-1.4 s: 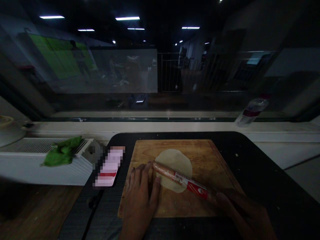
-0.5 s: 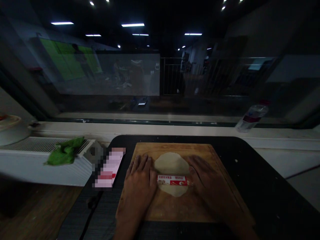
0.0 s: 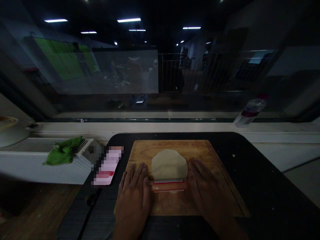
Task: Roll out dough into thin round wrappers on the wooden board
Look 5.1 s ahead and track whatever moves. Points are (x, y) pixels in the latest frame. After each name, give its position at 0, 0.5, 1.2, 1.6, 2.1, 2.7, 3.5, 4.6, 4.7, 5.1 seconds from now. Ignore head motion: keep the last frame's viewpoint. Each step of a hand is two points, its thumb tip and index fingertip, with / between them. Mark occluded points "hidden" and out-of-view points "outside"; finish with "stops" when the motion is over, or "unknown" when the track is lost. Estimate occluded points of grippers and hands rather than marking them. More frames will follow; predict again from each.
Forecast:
wooden rolling pin with red and white label: (169, 186) (168, 181) (165, 181) (165, 169) (163, 164) (179, 136) (182, 135) (170, 147) (170, 147) (170, 150)
round flat dough wrapper: (169, 169) (169, 169) (169, 169) (169, 169) (169, 169) (172, 164) (181, 173) (173, 170) stops
left hand: (146, 180)/(149, 166) (145, 172)/(147, 161) (143, 176)/(145, 164) (146, 164)/(147, 158) (145, 156)/(145, 155) (161, 149)/(156, 142) (182, 160)/(184, 150) (149, 156)/(154, 149) (148, 148)/(149, 139) (155, 143)/(157, 144)
right hand: (192, 174)/(186, 162) (188, 172)/(185, 162) (187, 179)/(184, 167) (182, 156)/(181, 147) (177, 164)/(174, 158) (188, 146)/(185, 143) (189, 144)/(186, 142) (179, 152)/(176, 147) (179, 154)/(175, 148) (180, 150)/(177, 148)

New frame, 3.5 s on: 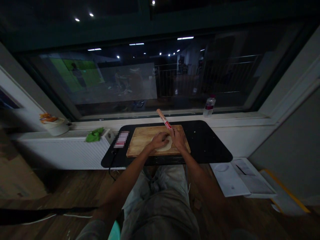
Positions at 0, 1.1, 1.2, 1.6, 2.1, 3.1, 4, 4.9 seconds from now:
wooden rolling pin with red and white label: (167, 124) (159, 132) (159, 132) (159, 135) (161, 134) (161, 138) (160, 143) (160, 137)
round flat dough wrapper: (163, 143) (157, 139) stops
left hand: (167, 140)/(169, 135) (146, 137)/(149, 134) (144, 132)/(145, 127) (150, 130)/(151, 132) (151, 130)/(151, 130) (150, 136)/(151, 138) (149, 144)/(151, 141) (151, 135)/(151, 134)
right hand: (171, 129)/(170, 129) (165, 134)/(163, 132) (164, 135)/(163, 133) (166, 134)/(165, 133) (168, 129)/(166, 126) (171, 133)/(172, 133) (172, 141)/(172, 136) (168, 131)/(170, 132)

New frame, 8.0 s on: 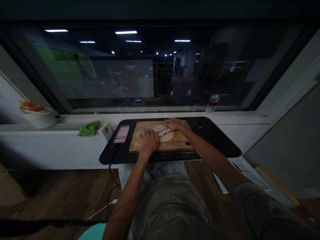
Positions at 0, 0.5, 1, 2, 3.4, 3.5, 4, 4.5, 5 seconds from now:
wooden rolling pin with red and white label: (163, 132) (165, 133) (165, 135) (166, 139) (166, 134) (165, 133) (164, 132) (163, 133) (163, 135)
left hand: (156, 133)/(153, 132) (156, 131)/(153, 133) (155, 131)/(153, 133) (156, 132)/(153, 131) (156, 131)/(155, 130) (156, 130)/(155, 131) (155, 129)/(153, 130) (155, 134)/(154, 133) (153, 141)/(156, 137)
right hand: (165, 126)/(163, 122) (171, 126)/(169, 121) (175, 131)/(174, 124) (175, 138)/(175, 128) (169, 123)/(170, 123) (169, 121)/(170, 121) (168, 120)/(169, 120) (165, 123)/(167, 121) (166, 123)/(167, 121)

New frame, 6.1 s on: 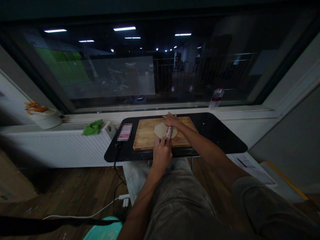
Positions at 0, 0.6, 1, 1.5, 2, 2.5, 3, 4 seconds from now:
wooden rolling pin with red and white label: (169, 131) (169, 132) (167, 131) (167, 131) (168, 128) (167, 129) (168, 129) (165, 123)
left hand: (167, 144)/(170, 138) (162, 143)/(166, 140) (156, 139)/(159, 134) (152, 132)/(157, 128) (154, 131)/(158, 123) (152, 130)/(157, 123) (152, 130)/(152, 121) (153, 129)/(152, 122)
right hand: (164, 120)/(162, 117) (165, 120)/(164, 118) (167, 122)/(165, 120) (169, 123)/(168, 121) (169, 122)/(169, 122) (166, 126)/(166, 123) (156, 127)/(153, 123) (160, 118)/(160, 118)

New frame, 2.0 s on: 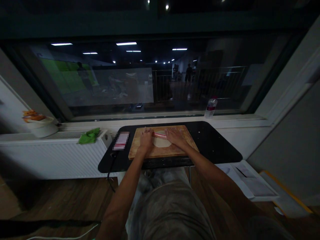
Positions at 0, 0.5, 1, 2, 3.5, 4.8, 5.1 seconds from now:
wooden rolling pin with red and white label: (165, 137) (164, 137) (164, 137) (162, 131) (176, 130) (175, 133) (163, 137)
left hand: (151, 140)/(154, 131) (149, 139)/(153, 131) (148, 138)/(148, 129) (149, 138)/(148, 130) (159, 136)/(155, 134) (154, 138)/(153, 132) (147, 129)/(148, 127)
right hand: (165, 130)/(165, 130) (163, 134)/(162, 132) (152, 135)/(150, 132) (156, 127)/(157, 126) (171, 126)/(170, 127) (170, 131)/(169, 129) (164, 141)/(159, 136)

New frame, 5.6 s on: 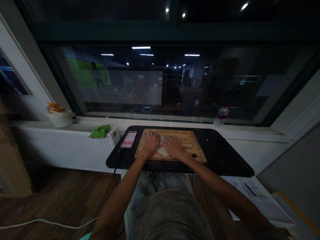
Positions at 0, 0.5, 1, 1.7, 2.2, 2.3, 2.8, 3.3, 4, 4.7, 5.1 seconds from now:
wooden rolling pin with red and white label: (170, 143) (169, 141) (167, 137) (167, 145) (166, 138) (166, 138) (166, 136) (167, 139) (169, 139) (180, 131) (181, 131)
round flat dough wrapper: (166, 149) (166, 149) (166, 149) (166, 149) (166, 149) (166, 149) (166, 149) (166, 149) (166, 149) (166, 143) (164, 142)
left hand: (157, 136)/(157, 135) (158, 133)/(157, 133) (157, 132)/(156, 132) (158, 144)/(154, 138) (159, 130)/(155, 124) (159, 128)/(155, 122) (159, 128)/(157, 123) (159, 132)/(159, 127) (160, 131)/(157, 124) (177, 148)/(172, 146) (171, 150)/(170, 149)
right hand: (164, 142)/(163, 138) (165, 134)/(165, 130) (167, 129)/(167, 128) (173, 141)/(174, 135) (171, 130)/(172, 125) (170, 128)/(171, 124) (170, 125)/(171, 123) (169, 132)/(171, 127) (167, 141)/(166, 137) (179, 127)/(178, 133) (178, 127)/(179, 133)

